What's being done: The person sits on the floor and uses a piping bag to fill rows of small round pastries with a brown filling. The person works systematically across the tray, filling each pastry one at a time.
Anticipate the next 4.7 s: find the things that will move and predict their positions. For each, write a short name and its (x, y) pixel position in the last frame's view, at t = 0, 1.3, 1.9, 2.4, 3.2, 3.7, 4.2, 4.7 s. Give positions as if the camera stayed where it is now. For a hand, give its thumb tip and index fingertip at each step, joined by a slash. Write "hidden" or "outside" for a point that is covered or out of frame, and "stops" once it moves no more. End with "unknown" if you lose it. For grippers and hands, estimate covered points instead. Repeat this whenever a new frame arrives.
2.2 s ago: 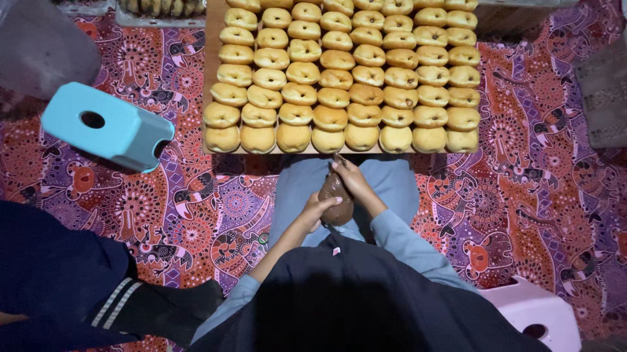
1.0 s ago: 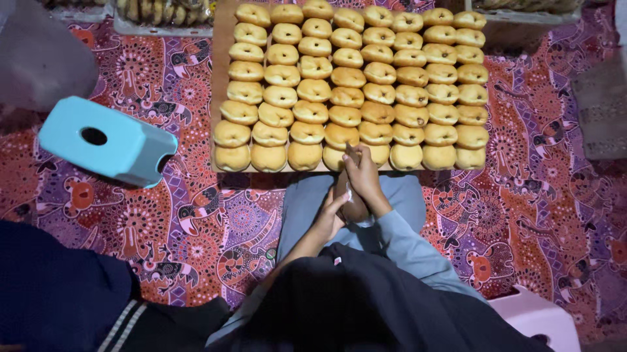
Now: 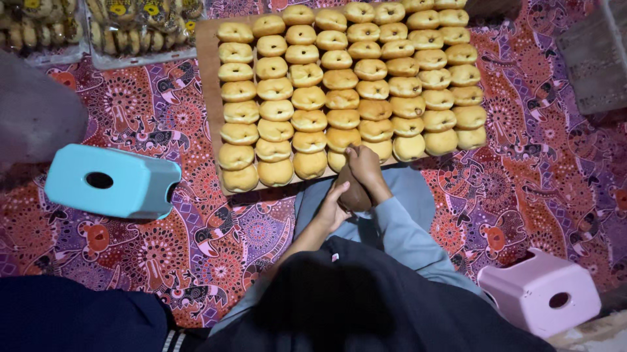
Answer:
piping bag of brown filling: (352, 186) (364, 168) (363, 164) (362, 164) (360, 161) (366, 163) (372, 152) (377, 134)
left hand: (345, 184)/(351, 172) (363, 173)/(365, 160) (363, 167)/(366, 155) (360, 164)/(364, 153) (353, 159)/(364, 153) (361, 165)/(364, 152) (372, 158)/(371, 145) (376, 137)/(378, 127)
right hand: (348, 149)/(351, 152) (351, 135)/(360, 130) (351, 133)/(362, 132) (351, 132)/(362, 134) (349, 126)/(356, 128) (355, 125)/(360, 127) (357, 122)/(366, 117) (354, 113)/(359, 107)

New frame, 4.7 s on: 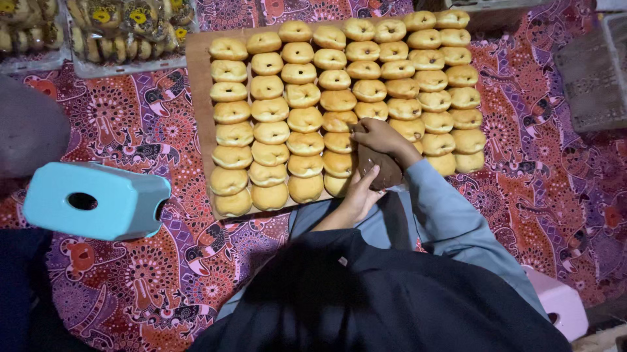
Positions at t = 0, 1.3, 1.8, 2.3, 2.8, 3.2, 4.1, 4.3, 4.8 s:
piping bag of brown filling: (375, 161) (374, 166) (381, 205) (405, 224) (395, 163) (393, 144) (383, 136) stops
left hand: (375, 167)/(376, 155) (373, 179)/(371, 163) (386, 222)/(375, 206) (422, 255)/(400, 232) (412, 197)/(392, 171) (412, 173)/(396, 152) (395, 160)/(383, 147) (394, 162)/(383, 146) (393, 161)/(378, 145)
right hand: (352, 137)/(358, 129) (355, 135)/(355, 130) (375, 181)/(370, 169) (394, 203)/(394, 188) (371, 150)/(363, 121) (367, 136)/(360, 111) (355, 120)/(362, 114) (357, 117)/(363, 113) (360, 115)/(363, 113)

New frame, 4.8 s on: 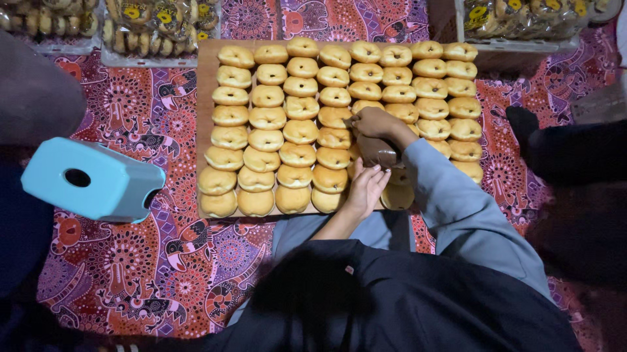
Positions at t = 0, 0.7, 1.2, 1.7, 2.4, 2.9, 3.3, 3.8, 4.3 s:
piping bag of brown filling: (374, 147) (379, 127) (375, 124) (372, 125) (373, 109) (362, 99) (361, 98) (360, 101) (374, 104)
left hand: (376, 170)/(365, 154) (382, 144)/(373, 138) (374, 141)/(371, 136) (364, 141)/(363, 132) (369, 126)/(370, 120) (354, 114)/(355, 108) (355, 112)/(355, 107) (358, 114)/(354, 111) (364, 106)/(362, 108)
right hand: (354, 125)/(358, 124) (356, 115)/(357, 107) (350, 111)/(359, 108) (353, 104)/(360, 103) (350, 88)/(357, 86) (338, 83)/(345, 80) (342, 77)/(350, 78) (342, 75)/(350, 79) (348, 73)/(356, 80)

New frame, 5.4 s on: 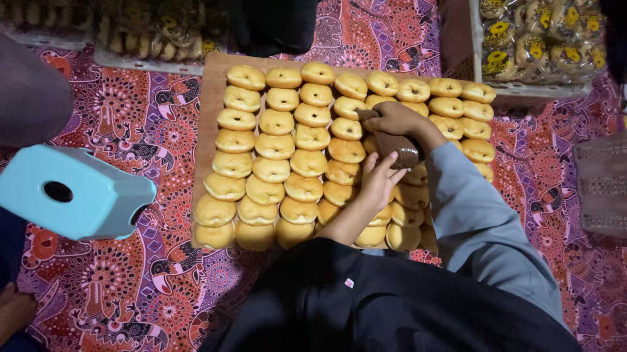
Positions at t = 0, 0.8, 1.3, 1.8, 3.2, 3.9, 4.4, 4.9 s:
piping bag of brown filling: (392, 144) (389, 125) (378, 117) (380, 119) (323, 274) (284, 339) (296, 350) (294, 336)
left hand: (393, 156)/(381, 150) (391, 141)/(386, 133) (379, 132)/(374, 129) (378, 134)/(375, 126) (309, 281)/(322, 262) outside/(282, 331) outside unknown
right hand: (368, 125)/(375, 118) (370, 104)/(376, 100) (357, 91)/(369, 92) (363, 87)/(370, 92) (320, 234)/(310, 240) (283, 306)/(277, 295) (302, 336)/(284, 337) (318, 340)/(301, 341)

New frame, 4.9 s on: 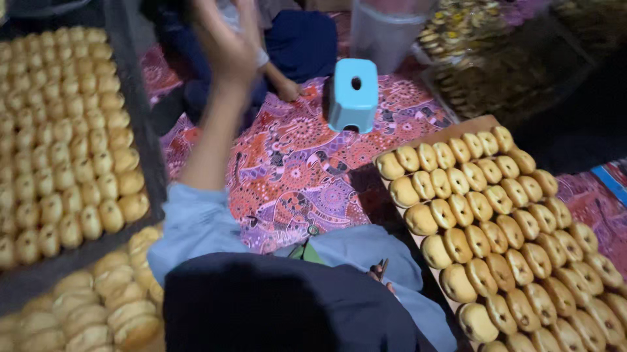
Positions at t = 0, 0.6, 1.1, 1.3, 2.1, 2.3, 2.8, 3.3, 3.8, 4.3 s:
piping bag of brown filling: (379, 274) (375, 265) (388, 286) (404, 299) (383, 231) (391, 247) (389, 272) (391, 267) (393, 258) (392, 254)
left hand: (244, 4)/outside (240, 235)/(228, 212) (249, 248)/(237, 239) (319, 228)/(321, 216) (382, 239)/(386, 241) (384, 258)/(386, 261) (376, 283)/(382, 286) (388, 261)/(391, 273) (393, 248)/(393, 264) (391, 238)/(390, 262)
right hand: (390, 294)/(379, 282) (391, 298)/(379, 284) (407, 295)/(396, 278) (417, 284)/(406, 265) (402, 218)/(407, 215) (413, 234)/(419, 233) (408, 255)/(417, 257) (407, 250)/(415, 249) (417, 243)/(419, 243) (424, 246)/(417, 246)

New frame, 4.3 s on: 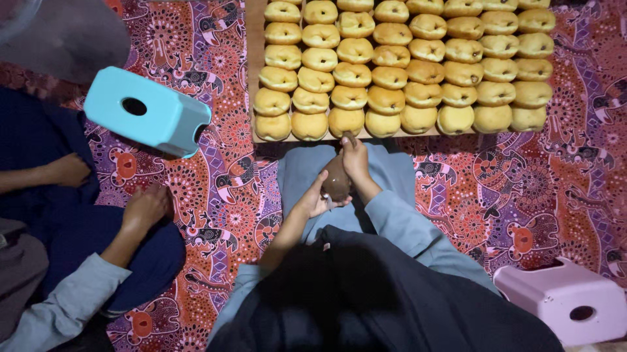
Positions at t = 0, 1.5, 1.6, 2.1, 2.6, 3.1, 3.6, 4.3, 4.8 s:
piping bag of brown filling: (339, 175) (366, 156) (370, 148) (366, 145) (362, 141) (360, 142) (367, 147) (383, 125) (384, 115)
left hand: (323, 171)/(345, 181) (370, 177)/(372, 165) (374, 171)/(377, 159) (364, 159)/(373, 153) (353, 148)/(370, 147) (351, 148)/(369, 151) (367, 160)/(378, 158) (396, 147)/(391, 126) (395, 137)/(368, 106)
right hand: (345, 138)/(342, 144) (354, 131)/(358, 119) (356, 125)/(359, 113) (357, 114)/(364, 117) (358, 105)/(362, 108) (362, 104)/(362, 111) (364, 111)/(364, 107) (363, 102)/(369, 83) (362, 97)/(370, 85)

